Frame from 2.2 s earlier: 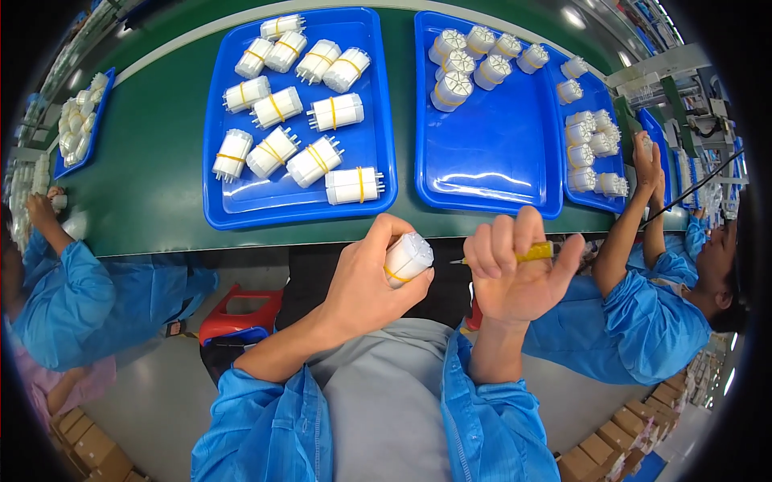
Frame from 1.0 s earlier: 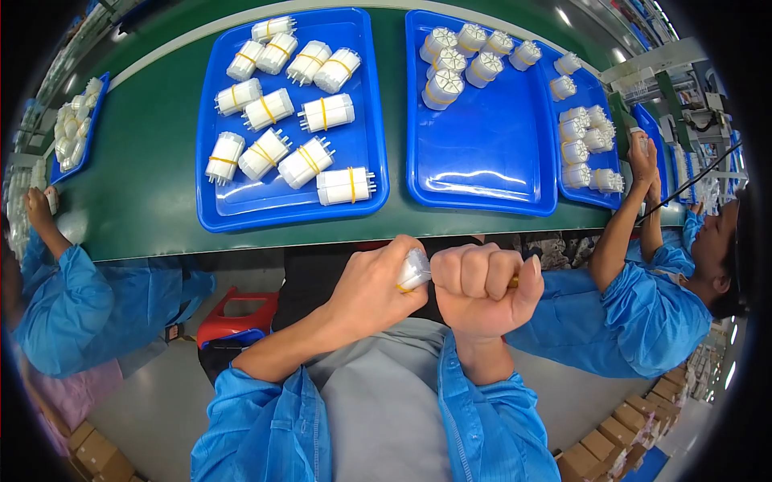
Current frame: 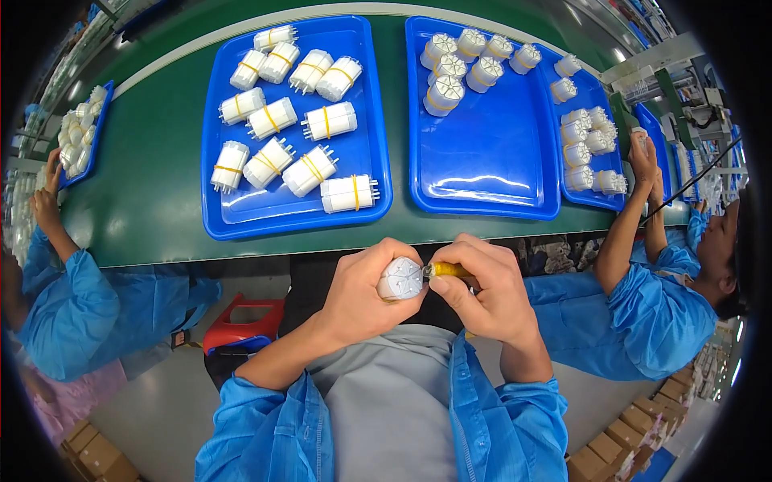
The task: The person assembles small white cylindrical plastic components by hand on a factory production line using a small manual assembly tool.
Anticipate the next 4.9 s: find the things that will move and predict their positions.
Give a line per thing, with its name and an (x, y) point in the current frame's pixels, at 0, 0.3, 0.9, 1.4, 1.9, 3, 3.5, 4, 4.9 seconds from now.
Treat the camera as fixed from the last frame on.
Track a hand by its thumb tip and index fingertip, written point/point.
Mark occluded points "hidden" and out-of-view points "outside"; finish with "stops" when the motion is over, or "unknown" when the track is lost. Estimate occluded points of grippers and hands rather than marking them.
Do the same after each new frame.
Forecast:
yellow-handled hand tool: (449, 270) (436, 279) (439, 279) (433, 271) (487, 188) (445, 245) (533, 272) (513, 283) (506, 278)
rubber-banded bundle of white plastic parts: (401, 280) (401, 282) (402, 282) (400, 279) (280, 89) stops
rubber-banded bundle of white plastic parts: (444, 95) (444, 95) (444, 95) (444, 95) (444, 95) (395, 211) (410, 251) (420, 272) (419, 273)
left hand: (424, 288)/(415, 259) (418, 291)/(412, 268) (417, 289)/(410, 269) (417, 287)/(410, 256) (283, 106)/(276, 69) (395, 236)/(388, 169) (437, 272)/(438, 238) (443, 291)/(443, 273) (445, 300)/(435, 272)
right hand: (434, 281)/(441, 267) (425, 292)/(433, 273) (428, 290)/(433, 274) (427, 282)/(428, 270) (460, 190)/(469, 175) (426, 234)/(412, 195) (597, 255)/(545, 294) (584, 262)/(529, 298) (577, 257)/(526, 296)

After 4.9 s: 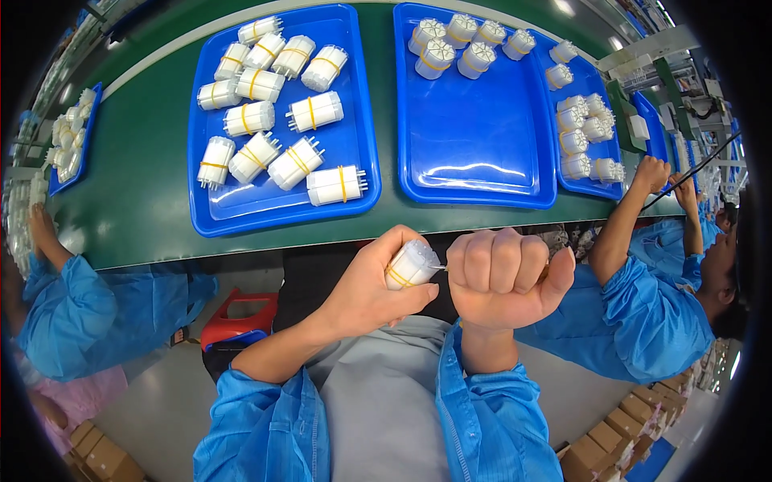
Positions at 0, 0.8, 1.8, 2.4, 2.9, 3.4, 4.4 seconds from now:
yellow-handled hand tool: (501, 270) (504, 270) (504, 269) (503, 256) (497, 272) (522, 239) (457, 237)
rubber-banded bundle of white plastic parts: (411, 265) (409, 263) (414, 268) (418, 259) (412, 268) (403, 263) (385, 181)
left hand: (437, 293)/(428, 264) (433, 283)/(426, 249) (431, 289)/(426, 251) (433, 281)/(428, 247) (427, 286)/(428, 252) (422, 279)/(419, 240) (387, 199)/(390, 148)
right hand: (574, 249)/(521, 288) (578, 249)/(526, 289) (572, 249)/(521, 289) (564, 232)/(521, 274) (554, 252)/(509, 292) (566, 234)/(505, 253) (447, 241)/(448, 236)

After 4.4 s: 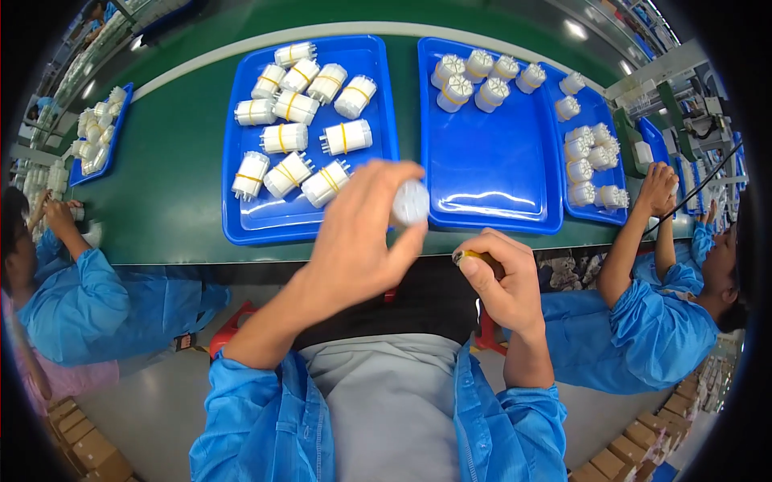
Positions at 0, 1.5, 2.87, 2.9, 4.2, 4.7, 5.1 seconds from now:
yellow-handled hand tool: (470, 257) (488, 245) (540, 288) (539, 288) (523, 290) (515, 283) (524, 285)
rubber-banded bundle of white plastic parts: (408, 204) (329, 122) stops
rubber-banded bundle of white plastic parts: (455, 93) (454, 209) (446, 274) (442, 271) (433, 276) stops
left hand: (409, 220)/(414, 174) (459, 226)/(451, 166) (460, 284)/(471, 255) (457, 283)/(468, 254) (450, 294)/(456, 272) (450, 299)/(451, 286) (448, 286)/(456, 262)
right hand: (462, 260)/(462, 256) (490, 213)/(457, 208) (599, 271)/(547, 303) (598, 273)/(546, 304) (573, 272)/(524, 305) (558, 258)/(516, 297) (581, 266)/(532, 301)

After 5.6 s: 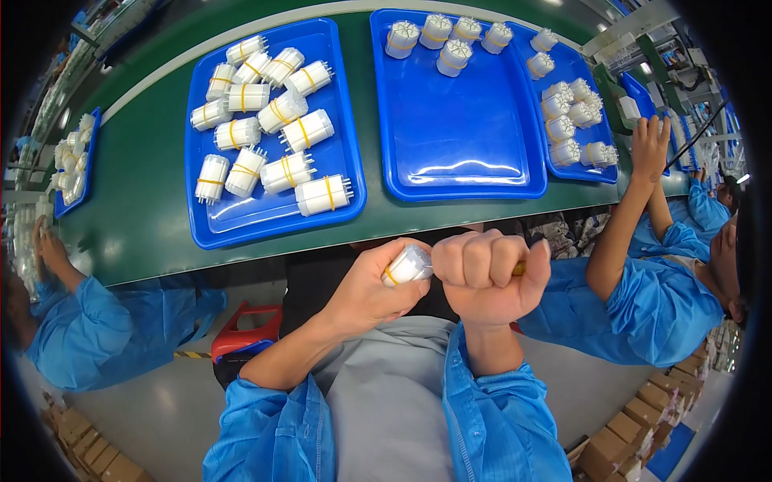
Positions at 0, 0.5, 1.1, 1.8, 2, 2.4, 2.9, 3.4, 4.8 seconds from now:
yellow-handled hand tool: (501, 268) (506, 260) (483, 258) (416, 268) (400, 262) (399, 259) (429, 232) (482, 156) hidden
rubber-banded bundle of white plastic parts: (407, 266) (406, 265) (393, 274) (383, 275) (375, 268) (368, 266) (260, 171) (200, 150) (199, 155)
rubber-banded bundle of white plastic parts: (452, 58) (452, 58) (452, 58) (452, 58) (452, 58) (452, 58) (452, 58) (452, 58) (364, 219)
left hand: (428, 284)/(434, 261) (413, 264)/(428, 235) (422, 300)/(419, 257) (397, 280)/(395, 257) (389, 271)/(385, 249) (383, 272)/(378, 247) (272, 186)/(251, 144) (207, 148)/(198, 135) (359, 241)/(358, 185)
right hand: (549, 238)/(501, 281) (562, 229)/(516, 276) (517, 242)/(464, 262) (408, 274)/(420, 267) (397, 265)/(410, 262) (393, 268)/(401, 260) (417, 239)/(421, 234) (453, 154)/(461, 145) (472, 214)/(450, 249)

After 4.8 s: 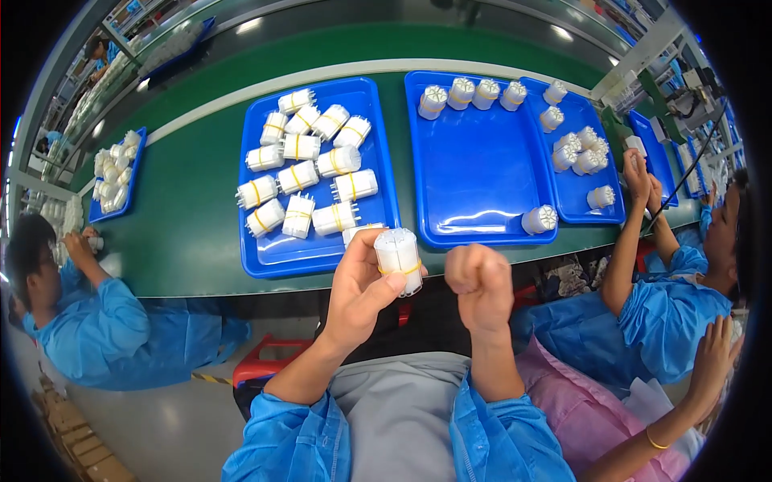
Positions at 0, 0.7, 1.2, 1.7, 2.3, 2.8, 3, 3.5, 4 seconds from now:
yellow-handled hand tool: hidden (498, 294) (482, 285) (489, 298) (494, 288) (473, 294) (488, 282) (481, 300) (491, 294)
rubber-banded bundle of white plastic parts: (398, 260) (413, 302) (414, 299) (411, 302) (407, 299) (407, 305) (415, 298) (411, 304) (409, 302)
left hand: (398, 275)/(397, 231) (431, 321)/(429, 301) (433, 313)/(429, 293) (429, 317)/(421, 293) (425, 317)/(417, 291) (420, 315)/(416, 291) (427, 315)/(422, 291) (425, 314)/(414, 288) (423, 311)/(410, 286)
right hand: (490, 256)/(472, 286) (544, 273)/(499, 311) (516, 252)/(490, 300) (534, 276)/(492, 312) (540, 257)/(501, 301) (506, 265)/(477, 309) (523, 253)/(492, 302) (519, 274)/(484, 313) (539, 266)/(498, 309)

